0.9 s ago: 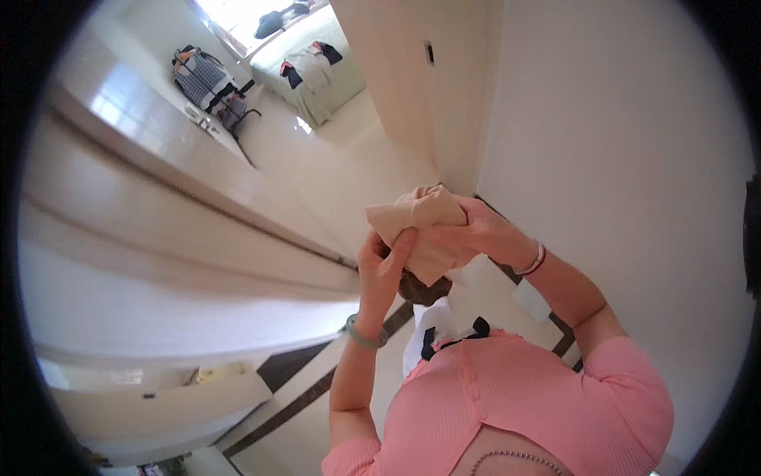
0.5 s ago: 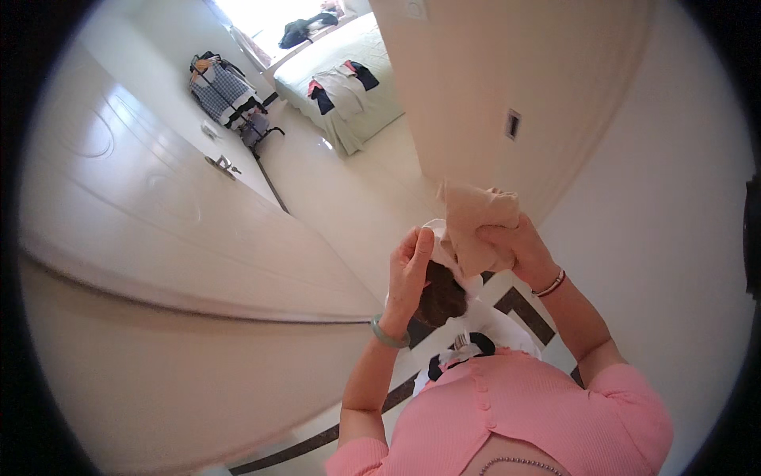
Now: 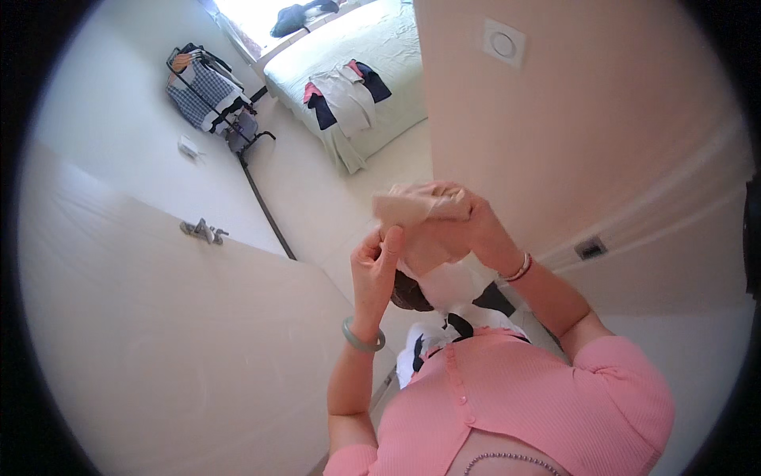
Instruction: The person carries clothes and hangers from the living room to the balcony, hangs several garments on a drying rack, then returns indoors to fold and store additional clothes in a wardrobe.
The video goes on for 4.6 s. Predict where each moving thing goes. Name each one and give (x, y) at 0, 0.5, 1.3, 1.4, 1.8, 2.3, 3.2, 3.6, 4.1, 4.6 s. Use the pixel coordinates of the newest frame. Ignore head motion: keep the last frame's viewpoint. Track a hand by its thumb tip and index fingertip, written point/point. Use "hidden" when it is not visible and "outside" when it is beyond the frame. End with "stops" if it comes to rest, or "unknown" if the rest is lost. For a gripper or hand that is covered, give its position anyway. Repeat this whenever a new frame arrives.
folded beige garment: (426, 224) (396, 75) (408, 8) (414, 1) (444, 5) outside (473, 20) (469, 69) (458, 156) hidden
white garment: (449, 287) (362, 108) (416, 40) (425, 38) (445, 51) (425, 63) (440, 65) (437, 61) (449, 50) (458, 58)
dark brown garment: (408, 293) (344, 121) (405, 48) (413, 43) (429, 53) (431, 58) (438, 55) (439, 53) (441, 43) (448, 51)
gold-trimmed sliding wardrobe door: hidden hidden outside outside (487, 1) (513, 11) (544, 23) stops
left hand: (394, 225)/(403, 246) (363, 83)/(352, 97) (438, 53)/(443, 53) (444, 50)/(451, 49) (454, 61)/(457, 62) (473, 55)/(478, 58) (474, 56)/(475, 54) (478, 54)/(477, 54) (475, 45)/(470, 40) (469, 53)/(462, 47)
right hand: (428, 225)/(421, 198) (395, 80)/(401, 69) (407, 10)/(417, 5) (411, 2)/outside (442, 8)/outside (459, 2)/outside (464, 19)/(478, 26) (461, 66)/(470, 76) (459, 151)/(460, 154) (477, 190)/(477, 194)

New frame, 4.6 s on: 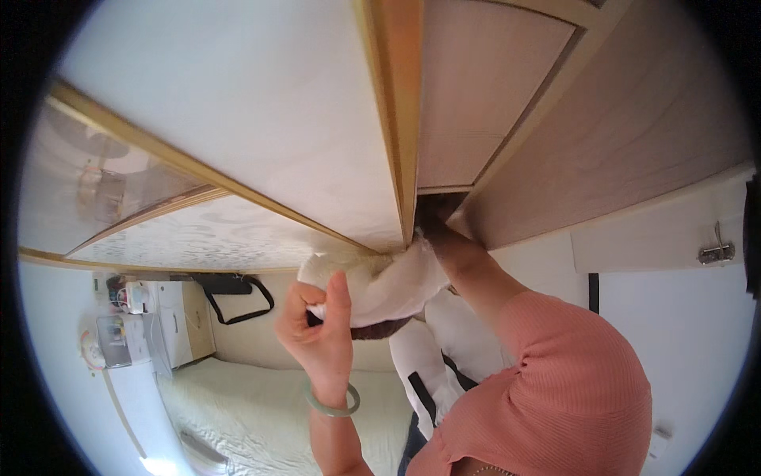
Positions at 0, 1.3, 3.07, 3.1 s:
dark brown garment: (378, 328) (519, 467) hidden hidden
left hand: (339, 274)/(326, 316) outside unknown

